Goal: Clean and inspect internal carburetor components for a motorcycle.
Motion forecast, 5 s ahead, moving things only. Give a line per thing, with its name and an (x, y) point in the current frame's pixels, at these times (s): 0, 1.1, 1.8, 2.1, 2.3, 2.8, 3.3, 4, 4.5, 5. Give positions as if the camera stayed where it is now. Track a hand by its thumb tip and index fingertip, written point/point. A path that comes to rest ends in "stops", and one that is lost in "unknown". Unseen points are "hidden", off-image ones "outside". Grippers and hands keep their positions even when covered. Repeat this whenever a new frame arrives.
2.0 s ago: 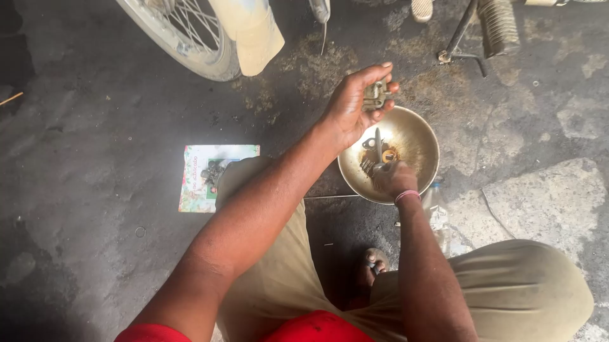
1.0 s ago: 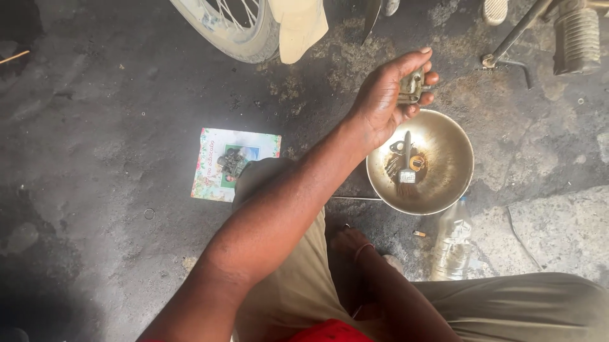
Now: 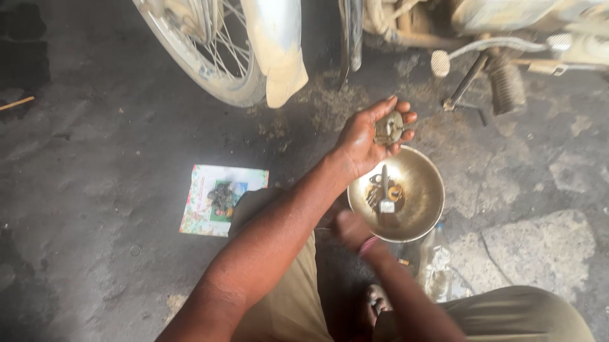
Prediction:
metal carburetor float bowl: (389, 127) (419, 138) (416, 138) (416, 140) (415, 142) (418, 143) (433, 144) (433, 146) (414, 146) (413, 141)
short thin metal pin: hidden (430, 144) (432, 146) (429, 150) (428, 152) (433, 153) (450, 142) (448, 142) (462, 135) (438, 144)
left hand: (392, 97)/(404, 108) (422, 109)/(431, 121) (409, 105)/(426, 123) (412, 108)/(423, 123) (409, 105)/(424, 124) (415, 107)/(428, 126) (431, 111)/(444, 125) (436, 112)/(444, 137) (429, 119)/(427, 136) (414, 111)/(425, 124)
right hand: (337, 224)/(342, 224) (435, 156)/(442, 147) (434, 155)/(440, 157) (431, 151)/(440, 151) (432, 160)/(437, 150) (435, 157)/(442, 153) (464, 141)/(460, 138) (462, 139)/(452, 142) (477, 137)/(466, 142) (446, 148)/(445, 144)

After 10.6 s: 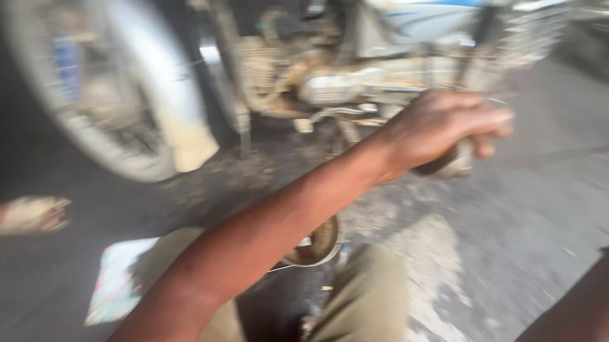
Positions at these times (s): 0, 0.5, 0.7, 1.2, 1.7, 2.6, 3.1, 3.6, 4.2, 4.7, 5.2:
metal carburetor float bowl: (451, 160) (463, 259) (445, 254) (446, 247) (448, 243) (448, 243) (349, 149) (266, 153) (299, 177) (323, 152) (316, 69)
long thin wire cable: hidden (510, 265) (473, 297) (443, 288) (444, 290) (445, 287) hidden hidden hidden hidden hidden
left hand: (516, 117)/(514, 139) (501, 240)/(507, 240) (481, 240)/(485, 242) (475, 230)/(476, 229) (471, 222)/(470, 222) (475, 223)/(473, 224) (345, 126)/(356, 134) (251, 133)/(268, 127) (275, 166)/(294, 146) (310, 131)/(327, 135) (258, 143)/(282, 160)

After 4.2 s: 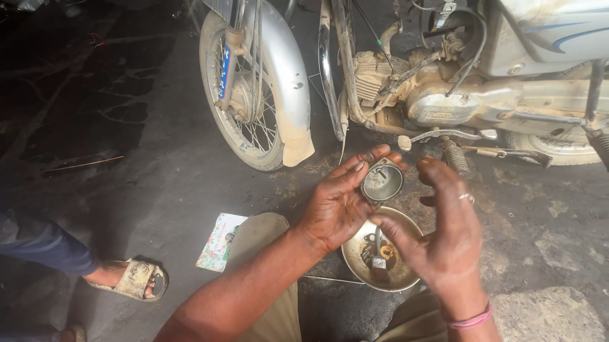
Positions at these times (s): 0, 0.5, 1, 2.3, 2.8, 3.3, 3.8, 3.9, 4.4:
metal carburetor float bowl: (382, 181) (410, 165) (424, 81) (435, 65) (417, 72) (410, 71) (445, 82) (430, 82) (438, 87)
left hand: (363, 163)/(386, 151) (404, 141)/(419, 150) (342, 141)/(358, 163) (335, 134)/(347, 155) (338, 133)/(351, 153) (328, 130)/(343, 144) (393, 84)/(386, 70) (382, 75)/(380, 48) (372, 61)/(367, 41)
right hand: (377, 213)/(419, 164) (395, 182)/(414, 133) (437, 62)/(422, 72) (416, 74)/(425, 57) (416, 76)/(428, 61) (405, 72)/(417, 61) (423, 83)/(441, 68) (425, 82)/(444, 67) (424, 82)/(446, 67)

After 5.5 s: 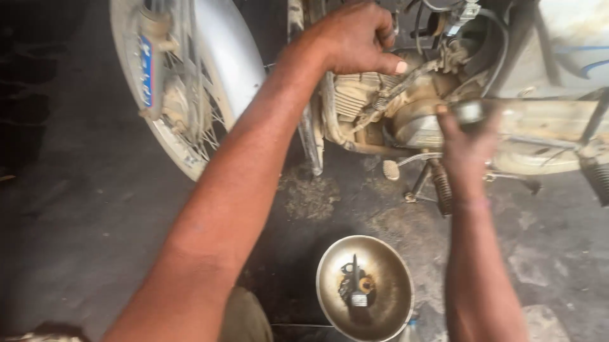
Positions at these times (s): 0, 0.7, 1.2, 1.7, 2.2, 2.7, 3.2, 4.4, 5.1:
metal carburetor float bowl: (468, 114) (459, 298) outside outside outside outside outside (379, 219) (374, 225)
left hand: (404, 67)/(388, 41) outside/(485, 283) outside outside outside/(426, 321) outside/(429, 337) outside (382, 235)/(398, 202) (365, 243)/(392, 202)
right hand: (439, 108)/(464, 97) (532, 326)/(429, 263) outside/(408, 333) (471, 338)/(408, 299) outside/(513, 313) unknown

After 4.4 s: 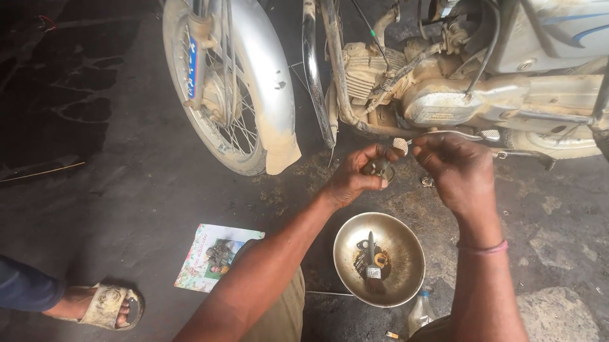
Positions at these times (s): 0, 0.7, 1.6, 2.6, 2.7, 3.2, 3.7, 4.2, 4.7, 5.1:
metal carburetor float bowl: (379, 171) (373, 171) hidden (356, 164) (351, 160) (365, 175) (368, 178) (359, 181) hidden hidden
small dark block: hidden hidden (493, 303) (456, 341) outside hidden hidden hidden hidden hidden
left hand: (381, 183)/(395, 157) (364, 184)/(389, 153) unknown
right hand: (419, 150)/(420, 142) (395, 165)/(394, 152) (488, 310)/(487, 302) (459, 331)/outside outside (520, 328)/(523, 332) (460, 170)/(468, 162) (248, 137)/(251, 113) (195, 187)/(190, 135) (81, 161)/(5, 140)

